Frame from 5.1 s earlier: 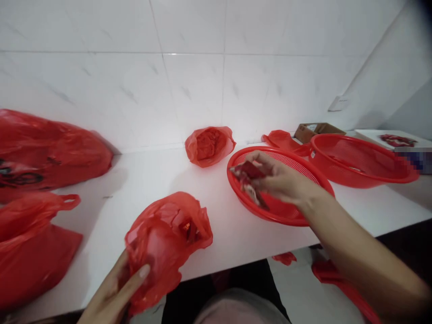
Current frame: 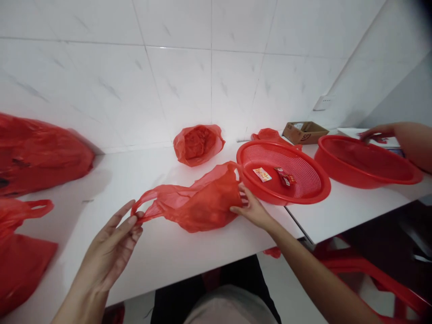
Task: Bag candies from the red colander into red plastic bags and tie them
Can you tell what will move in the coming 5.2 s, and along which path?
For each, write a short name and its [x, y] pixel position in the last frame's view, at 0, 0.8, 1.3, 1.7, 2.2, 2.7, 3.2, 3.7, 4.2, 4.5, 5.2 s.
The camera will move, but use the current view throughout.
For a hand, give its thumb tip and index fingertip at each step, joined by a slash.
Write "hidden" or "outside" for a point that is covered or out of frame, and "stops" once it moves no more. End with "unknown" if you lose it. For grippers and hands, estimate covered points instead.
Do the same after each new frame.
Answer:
red plastic bag: [203, 203] [187, 212] [187, 240] [206, 249] [196, 245] [199, 233] [204, 225] [204, 223] [204, 220] [204, 219] [139, 194]
right hand: [232, 207]/[234, 188] [206, 187]/[206, 186] [205, 175]/[209, 168] [189, 207]/[190, 193] [206, 195]/[194, 187] [215, 199]/[217, 211] [232, 191]/[229, 201] [226, 216]/[212, 207] [227, 210]/[216, 204] [227, 211]/[216, 204] [206, 175]/[205, 170]

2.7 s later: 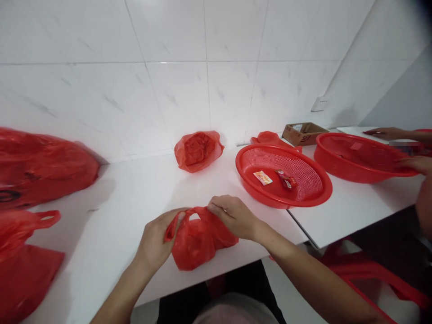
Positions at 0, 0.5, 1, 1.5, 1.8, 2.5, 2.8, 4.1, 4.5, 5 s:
red plastic bag: [199, 239] [205, 232] [205, 229] [205, 226] [206, 226] [141, 202] [113, 199] stops
bundle of red plastic bags: [198, 150] [198, 150] [198, 150] [198, 150] [198, 150] [198, 150] [198, 150] [194, 179] [193, 157] [191, 160]
left hand: [179, 220]/[186, 216] [166, 224]/[173, 224] [191, 215]/[191, 223] [194, 210]/[191, 220] [193, 211]/[191, 220] [127, 196]/[113, 191] [165, 215]/[158, 203] [190, 194]/[183, 182] [179, 174]/[168, 164] [203, 183]/[205, 172]
right hand: [213, 205]/[216, 217] [231, 196]/[229, 206] [227, 221]/[213, 213] [228, 215]/[217, 209] [228, 216]/[217, 209] [206, 181]/[205, 176] [203, 181]/[198, 180] [198, 180]/[191, 177] [207, 158]/[204, 152] [205, 154]/[200, 157]

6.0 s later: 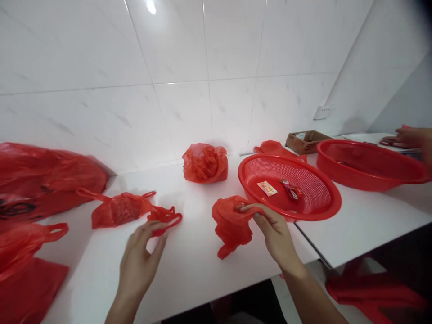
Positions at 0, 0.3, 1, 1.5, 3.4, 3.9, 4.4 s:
red plastic bag: [232, 223] [229, 226] [200, 232] [203, 243] [195, 264] [212, 259] [215, 260]
small crumpled red plastic bag: [162, 219] [164, 199] stops
left hand: [182, 234]/[185, 225] [183, 226]/[182, 219] [176, 233]/[177, 237] [185, 248]/[184, 249] [159, 254]/[159, 252] [166, 258]/[169, 245] [171, 254]/[173, 244]
right hand: [251, 208]/[240, 207] [246, 213]/[235, 214] [230, 239]/[216, 227] [217, 266]/[210, 265] unknown

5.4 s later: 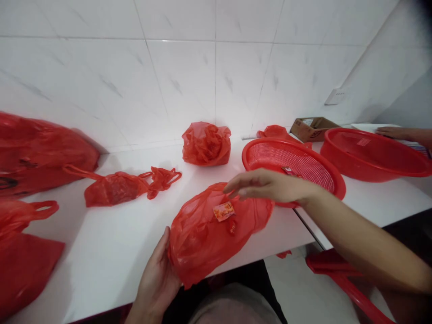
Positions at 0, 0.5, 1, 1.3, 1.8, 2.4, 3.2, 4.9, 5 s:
red plastic bag: [213, 229] [217, 242] [215, 245] [218, 237] [209, 239] [208, 248] [196, 251] hidden [199, 238]
orange and white wrapped candy: [223, 212] [224, 216] [222, 213] [220, 216] hidden hidden hidden hidden [223, 227]
dark red candy packets: [290, 171] [282, 167] [277, 165] [239, 197] [200, 232] [199, 234] [200, 234] hidden [202, 234]
red plastic colander: [375, 155] [375, 155] [375, 155] [375, 155] [375, 155] [375, 155] [375, 155] [321, 183] [307, 175]
left hand: [176, 230]/[186, 220] [175, 274]/[178, 240] [190, 277]/[188, 251] [187, 236]/[193, 226] [175, 237]/[179, 223] [162, 244]/[169, 231] [165, 258]/[163, 237] unknown

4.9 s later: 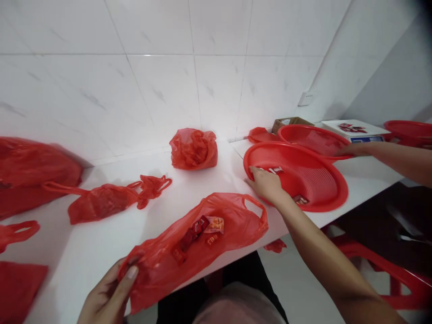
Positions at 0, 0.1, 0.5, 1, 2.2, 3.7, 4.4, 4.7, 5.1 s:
red plastic bag: hidden [193, 240] [181, 244] [182, 233] [169, 243] [195, 212] [196, 205] [195, 204] [188, 210]
red plastic colander: [296, 176] [281, 169] [278, 170] stops
right hand: [248, 178]/[250, 171] [234, 173]/[233, 162] [243, 221]/[234, 217] [234, 131]/[230, 129] [165, 203]/[155, 196] [206, 189]/[208, 190] [206, 187]/[210, 187] [216, 184]/[215, 184] [208, 178]/[211, 185]

